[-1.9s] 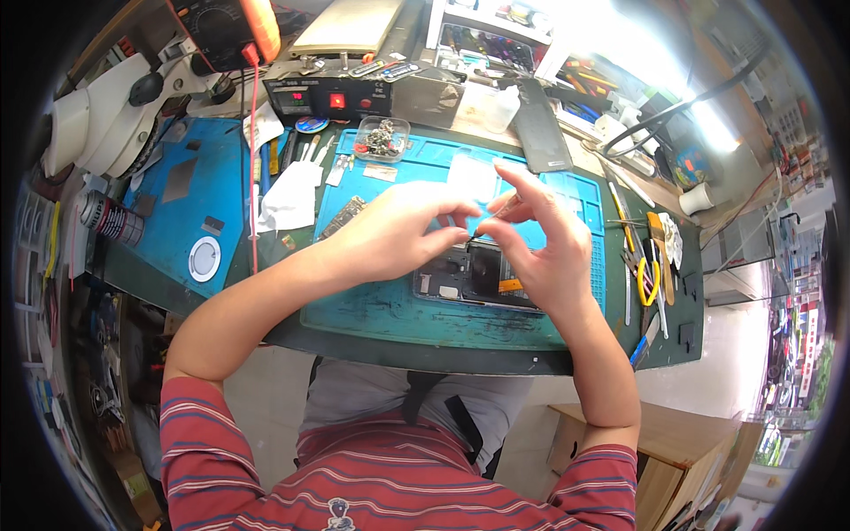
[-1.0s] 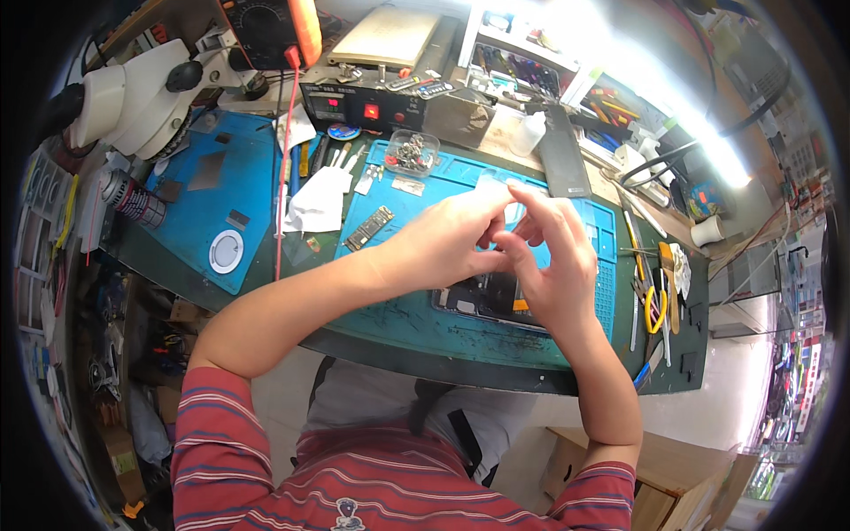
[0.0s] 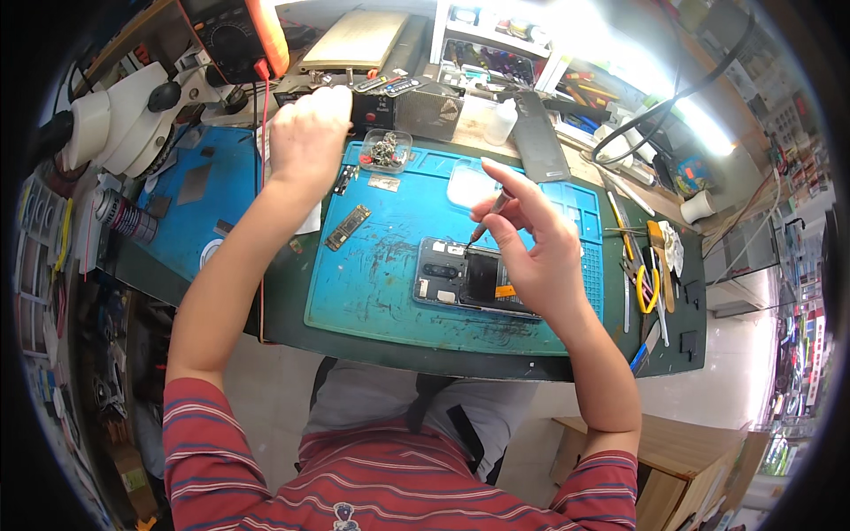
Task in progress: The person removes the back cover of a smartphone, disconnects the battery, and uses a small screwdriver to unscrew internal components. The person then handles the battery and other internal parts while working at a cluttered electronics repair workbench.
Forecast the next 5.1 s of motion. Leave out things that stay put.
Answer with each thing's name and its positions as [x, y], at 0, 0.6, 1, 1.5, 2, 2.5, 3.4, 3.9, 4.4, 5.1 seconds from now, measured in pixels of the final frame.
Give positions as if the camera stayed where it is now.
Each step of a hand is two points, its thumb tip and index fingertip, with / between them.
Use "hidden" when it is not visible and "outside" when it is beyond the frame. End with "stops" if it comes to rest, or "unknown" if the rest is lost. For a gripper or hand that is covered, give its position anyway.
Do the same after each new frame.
small precision screwdriver: [489, 219] [488, 216] [497, 212] [484, 229] [468, 236] [466, 226] [461, 232] [483, 225] [474, 233] [478, 218]
left hand: [355, 122]/[341, 110] [477, 239]/[495, 192] [463, 249]/[467, 225] [466, 188]/[463, 181] [446, 250]/[456, 233] [457, 254]/[462, 231] [465, 266]/[477, 223] [452, 266]/[450, 246] [438, 249]/[444, 237] [471, 188]/[471, 181]
right hand: [480, 224]/[483, 170] [488, 226]/[483, 162] [495, 216]/[505, 154] [478, 233]/[481, 171] [474, 238]/[459, 186] [468, 234]/[444, 188] [466, 241]/[454, 175] [481, 227]/[490, 158] [474, 235]/[475, 171] [479, 218]/[487, 159]

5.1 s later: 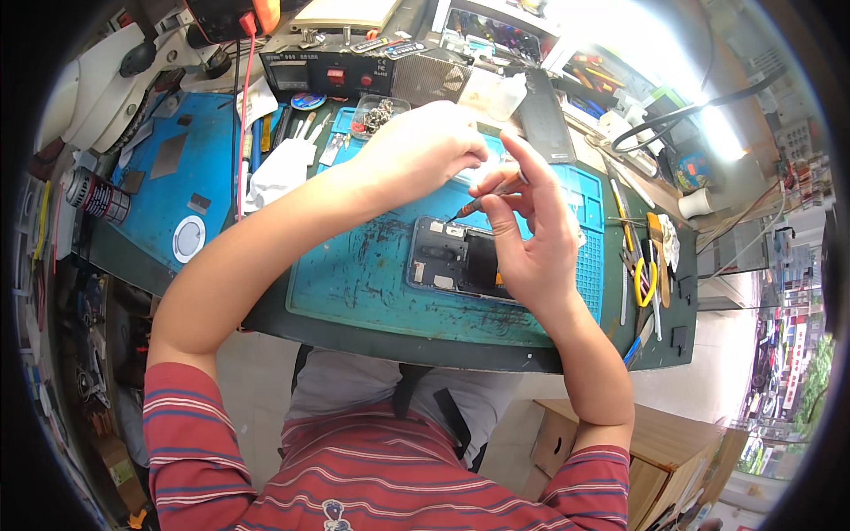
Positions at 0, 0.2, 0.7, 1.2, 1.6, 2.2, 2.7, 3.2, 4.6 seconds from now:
small precision screwdriver: [486, 198] [482, 196] [471, 186] [474, 185] [471, 180] [489, 185] [464, 195] [450, 199] [444, 183]
left hand: [474, 165]/[474, 157] [473, 166]/[477, 152] [453, 209]/[467, 177] [460, 214]/[470, 175] [454, 213]/[463, 179] [446, 229]/[440, 207] [461, 171]/[463, 164] [419, 210]/[448, 179] [429, 212]/[434, 172]
right hand: [485, 198]/[502, 134] [478, 201]/[490, 136] [453, 198]/[454, 143] [469, 194]/[466, 125] [465, 197]/[464, 121] [484, 189]/[498, 114] [462, 198]/[470, 134] [438, 208]/[435, 151] [441, 190]/[425, 131]

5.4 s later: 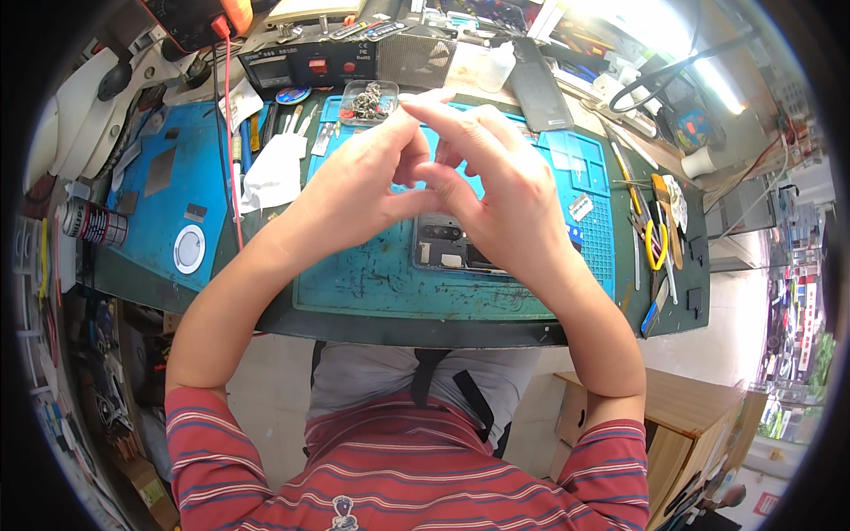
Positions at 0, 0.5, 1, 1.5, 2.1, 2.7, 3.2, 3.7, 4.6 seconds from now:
small precision screwdriver: [440, 158] [434, 160] [439, 160] [456, 154] [454, 165] [455, 166] [469, 160] [488, 191] [481, 224]
left hand: [440, 194]/[439, 132] [436, 201]/[443, 138] [433, 198]/[440, 144] [430, 208]/[433, 178] [410, 200]/[415, 186] [410, 207]/[417, 191] [410, 211]/[415, 200] [415, 206]/[407, 199] [414, 203]/[405, 192]
right hand: [438, 173]/[409, 103] [436, 174]/[411, 100] [436, 175]/[416, 96] [458, 163]/[451, 81] [455, 173]/[450, 97] [456, 172]/[452, 97] [469, 166]/[468, 91] [489, 188]/[491, 110] [471, 229]/[449, 177]

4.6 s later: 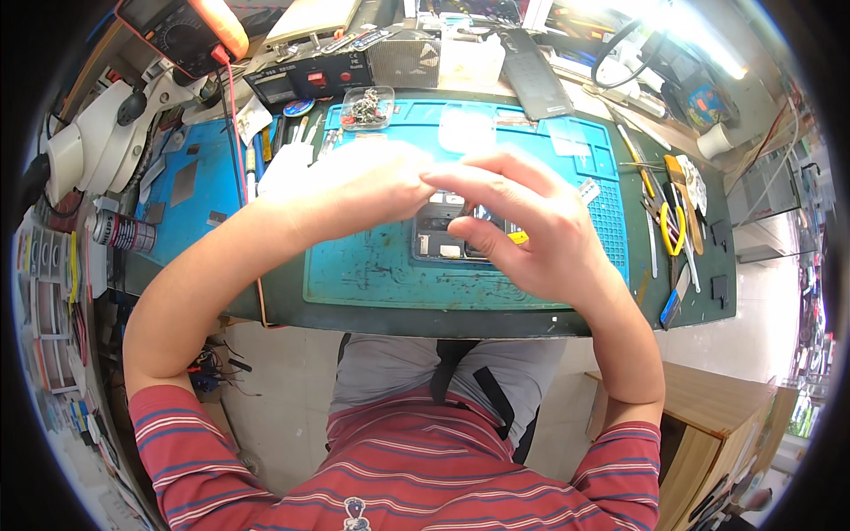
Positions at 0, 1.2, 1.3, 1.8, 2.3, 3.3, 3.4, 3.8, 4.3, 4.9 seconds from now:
small precision screwdriver: [467, 210] [468, 187] [469, 189] [469, 190] [474, 191] [481, 201] [479, 203] [478, 221] stops
left hand: [417, 198]/[409, 189] [463, 233]/[465, 178] [460, 229]/[462, 177] [462, 228]/[467, 182] [454, 239]/[447, 205] [447, 133]/[464, 118] [444, 144]/[457, 128] [458, 254]/[472, 209] [469, 249]/[472, 208] [486, 255]/[489, 194]
right hand: [462, 217]/[428, 166] [469, 202]/[435, 136] [467, 207]/[438, 134] [474, 203]/[437, 132] [476, 198]/[452, 122] [482, 209]/[449, 141] [479, 212]/[446, 145] [466, 233]/[441, 176] [474, 235]/[444, 170] [474, 238]/[457, 161]

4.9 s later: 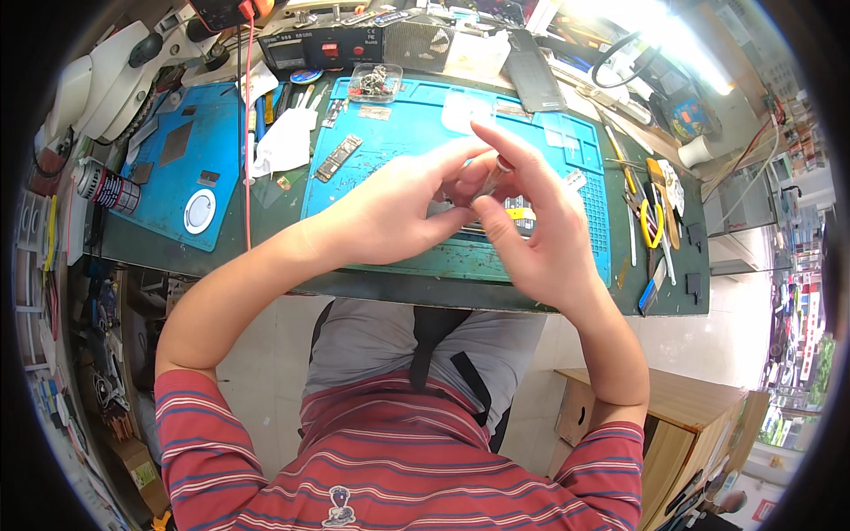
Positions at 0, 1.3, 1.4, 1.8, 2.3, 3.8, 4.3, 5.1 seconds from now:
small precision screwdriver: [486, 190] [520, 188] [521, 189] [506, 192] [492, 191] [490, 186] [464, 192] [454, 190]
left hand: [485, 225]/[492, 169] [450, 219]/[450, 213] [450, 216]/[448, 211] [452, 221]/[446, 211] [451, 222]/[450, 211] [467, 114]/[467, 103] [431, 176]/[455, 154] [456, 222]/[461, 182]
right hand: [477, 206]/[472, 130] [519, 187]/[530, 119] [521, 186]/[533, 118] [506, 192]/[514, 127] [490, 193]/[488, 127] [489, 184]/[505, 113] [455, 198]/[449, 138] [454, 199]/[436, 126]

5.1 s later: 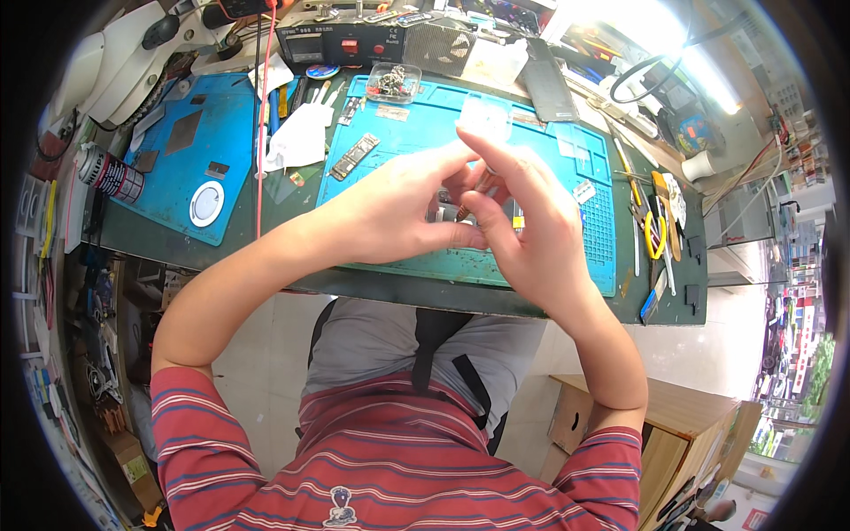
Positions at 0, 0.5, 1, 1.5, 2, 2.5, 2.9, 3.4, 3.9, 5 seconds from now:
small precision screwdriver: [474, 195] [475, 193] [481, 194] [493, 182] [476, 191] [467, 189] [468, 185] [466, 185] [467, 189] [535, 162]
left hand: [471, 226]/[477, 187] [471, 233]/[472, 186] [464, 239]/[454, 203] [475, 125]/[478, 119] [447, 176]/[454, 163] [453, 217]/[467, 171] [454, 218]/[470, 177] [461, 228]/[466, 185] [460, 233]/[452, 195] [424, 230]/[429, 221]
right hand: [473, 204]/[460, 131] [475, 205]/[459, 135] [484, 197]/[472, 124] [494, 180]/[510, 107] [474, 193]/[472, 126] [466, 199]/[440, 137] [477, 194]/[446, 127] [461, 199]/[446, 126] [467, 195]/[448, 123] [539, 158]/[552, 100]

